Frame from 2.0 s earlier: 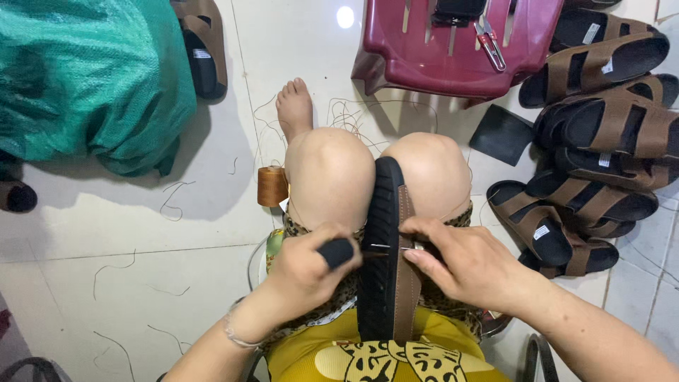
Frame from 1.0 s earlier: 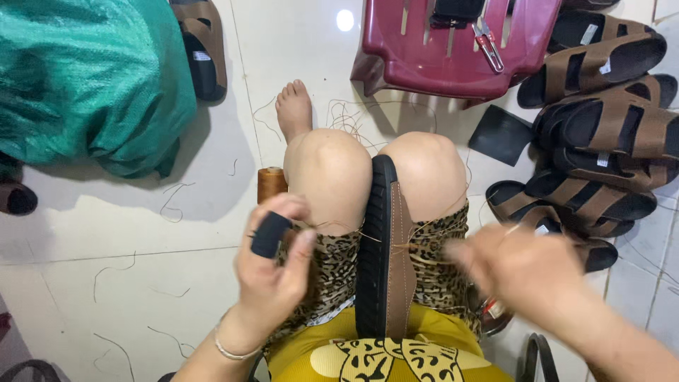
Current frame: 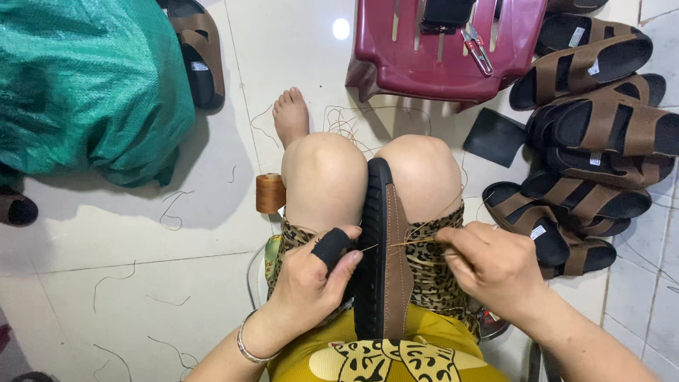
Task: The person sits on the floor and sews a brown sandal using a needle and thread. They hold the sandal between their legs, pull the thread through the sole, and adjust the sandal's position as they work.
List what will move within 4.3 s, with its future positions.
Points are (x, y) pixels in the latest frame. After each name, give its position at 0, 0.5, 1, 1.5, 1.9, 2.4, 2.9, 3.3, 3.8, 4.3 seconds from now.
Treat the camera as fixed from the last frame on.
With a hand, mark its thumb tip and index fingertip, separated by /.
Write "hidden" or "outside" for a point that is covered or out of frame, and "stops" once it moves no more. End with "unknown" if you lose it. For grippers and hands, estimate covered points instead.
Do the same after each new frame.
sewing awl needle: (435, 241) (459, 272) (446, 264) (435, 256) (427, 251) (449, 237) (545, 188) (400, 243) (393, 238) (394, 237)
brown sewing thread: (405, 243) (399, 250) (399, 245) (397, 246) (411, 229) (404, 248) (403, 251) (392, 248) (392, 248) (372, 275)
left hand: (354, 254)/(356, 234) (319, 246)/(319, 231) (312, 244)/(311, 228) (232, 223)/(234, 215) (377, 318)/(386, 279) (374, 278)/(334, 298) (226, 216)/(226, 203) (373, 275)/(368, 204) (381, 270)/(373, 206) (354, 283)/(364, 272)
right hand: (454, 244)/(439, 236) (431, 271)/(433, 280) (443, 242)/(424, 234) unknown

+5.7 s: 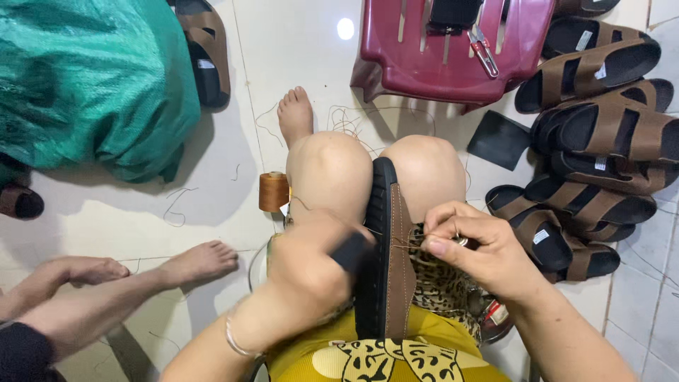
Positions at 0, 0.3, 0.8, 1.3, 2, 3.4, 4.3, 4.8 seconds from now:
brown sandal with black sole: (388, 250) (388, 250) (388, 250) (388, 250) (388, 250) (388, 250) (383, 265) (396, 261)
sewing awl needle: (457, 236) (455, 221) hidden hidden (496, 214) (410, 253) (401, 253) (420, 258)
brown sewing thread: (405, 243) (372, 234) (407, 236) (406, 243) (356, 208) (368, 259) (368, 259) (406, 257)
left hand: (353, 245)/(359, 234) (402, 280)/(390, 288) (355, 252)/(361, 228) (326, 248)/(351, 241) (257, 112)/(263, 124) (362, 275)/(356, 199) (374, 272)/(372, 221) (377, 263)/(390, 245)
right hand: (426, 246)/(428, 253) (436, 238)/(422, 244) (569, 151)/(567, 152) (418, 269)/(416, 258) (467, 209)/(458, 215) (440, 278)/(418, 252) (404, 260)/(406, 234) (431, 271)/(420, 241)

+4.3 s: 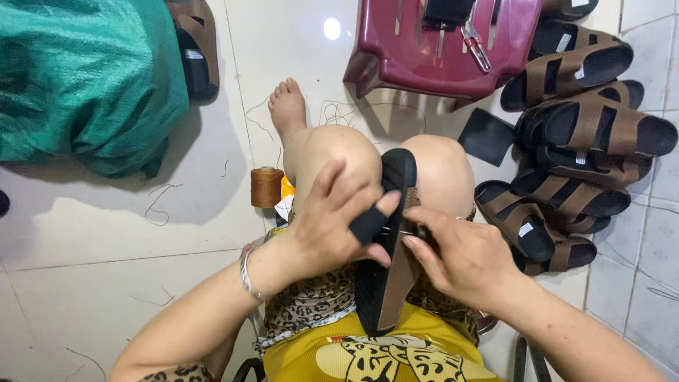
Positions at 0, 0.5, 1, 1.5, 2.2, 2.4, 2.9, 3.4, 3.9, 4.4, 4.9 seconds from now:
sewing awl needle: (407, 233) (426, 238) (472, 226) (533, 193) (480, 275) (490, 210) (415, 232) (402, 223) (415, 225) (516, 231) (426, 254)
brown sewing thread: (382, 236) (416, 235) (346, 208) (419, 231) (425, 243) (429, 221) (384, 220) (384, 220) (387, 242) (427, 227) (378, 219)
left hand: (385, 250)/(381, 199) (385, 244)/(397, 226) (410, 248)/(393, 275) (368, 245)/(372, 248) (372, 89)/(385, 82) (320, 51)/(335, 67) (389, 248)/(381, 164) (403, 250)/(396, 165) (384, 273)/(385, 274) (352, 222)/(354, 210) (405, 303)/(399, 306)
right hand: (410, 241)/(413, 214) (437, 252)/(427, 221) (456, 244)/(446, 255) (521, 184)/(504, 183) (449, 272)/(436, 276) (466, 209)/(460, 235) (439, 252)/(422, 224) (437, 250)/(412, 220) (420, 238)/(423, 202) (506, 245)/(481, 213) (413, 255)/(394, 248)

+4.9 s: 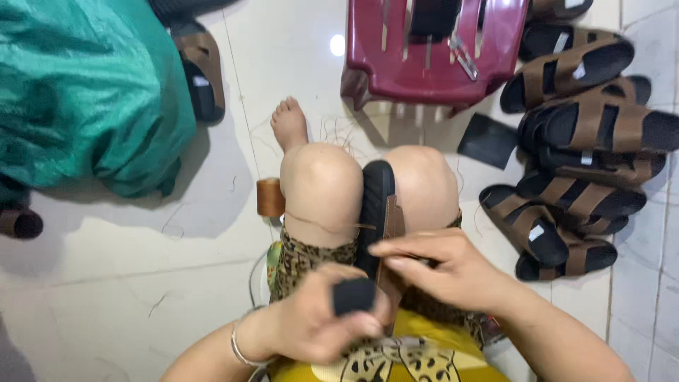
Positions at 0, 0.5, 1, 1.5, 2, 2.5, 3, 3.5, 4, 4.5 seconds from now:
sewing awl needle: (408, 258) (520, 218) (464, 229) (413, 226) (395, 222) (399, 221) (441, 224) (550, 183) (665, 139) (459, 265)
brown sewing thread: (359, 225) (407, 229) (347, 182) (355, 207) (421, 212) (360, 225) (408, 220) (398, 236) (402, 220) (349, 151)
left hand: (377, 304)/(375, 308) (361, 273)/(383, 272) (270, 36)/(294, 50) (284, 157)/(261, 128) (382, 249)/(375, 167) (334, 226)/(335, 230) (360, 231)/(366, 222) (226, 171)/(216, 152) (353, 265)/(332, 278) (308, 55)/(328, 39)
right hand: (396, 260)/(378, 253) (497, 204)/(499, 182) (437, 228)/(436, 250) (444, 251)/(420, 216) (433, 250)/(397, 220) (405, 233)/(405, 199) (461, 233)/(438, 202) (429, 270)/(426, 270) (630, 126)/(625, 123) (425, 263)/(418, 274)

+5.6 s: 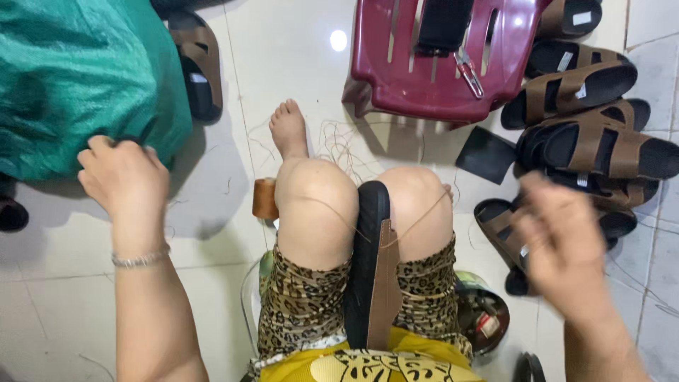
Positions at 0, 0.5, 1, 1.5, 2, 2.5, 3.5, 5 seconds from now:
sewing awl needle: hidden (393, 245) (389, 243) (403, 248) (473, 274) (476, 277) (483, 284) (384, 224)
brown sewing thread: (405, 231) (412, 214) (412, 214) (385, 246) (389, 234) (403, 245) (383, 230) (291, 170)
left hand: (163, 147)/(145, 151) (373, 274)/(375, 193) (366, 259)/(357, 216) (369, 261)/(380, 232) (352, 251)/(357, 227) (357, 264)/(361, 242) (305, 53)/(335, 54) (381, 254)/(375, 178)
right hand: (520, 226)/(521, 196) (430, 271)/(396, 246) (394, 253)/(393, 223) (419, 263)/(405, 233) (444, 283)/(452, 301) (428, 298)/(413, 290) (458, 277)/(433, 287) (393, 237)/(393, 213)

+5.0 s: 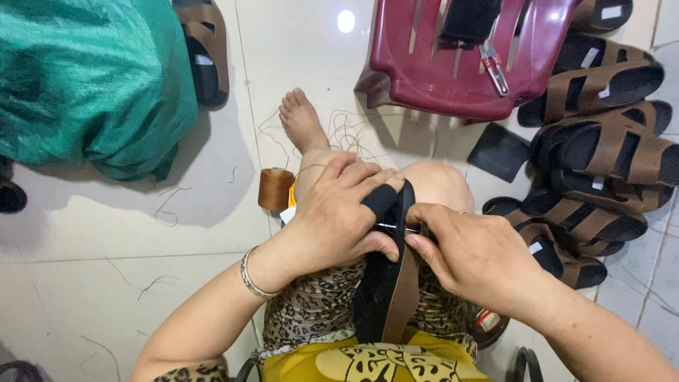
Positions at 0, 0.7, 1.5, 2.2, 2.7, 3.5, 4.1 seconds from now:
sewing awl needle: (404, 228) (516, 240) hidden hidden (547, 208) (418, 222) (412, 222)
brown sewing thread: (313, 167) (442, 231) (434, 238) (436, 242) (385, 198) (461, 199) (461, 199)
left hand: (403, 262)/(399, 180) (362, 223)/(384, 207) (385, 257)/(395, 241) (387, 141)/(388, 136) (281, 51)/(288, 68) (409, 257)/(400, 190) (411, 254)/(390, 200)
right hand: (412, 242)/(414, 217) (524, 267)/(497, 224) (459, 251)/(446, 234) (447, 273)/(441, 270) (506, 196)/(498, 206) (472, 252)/(425, 223) (447, 237)/(438, 225)

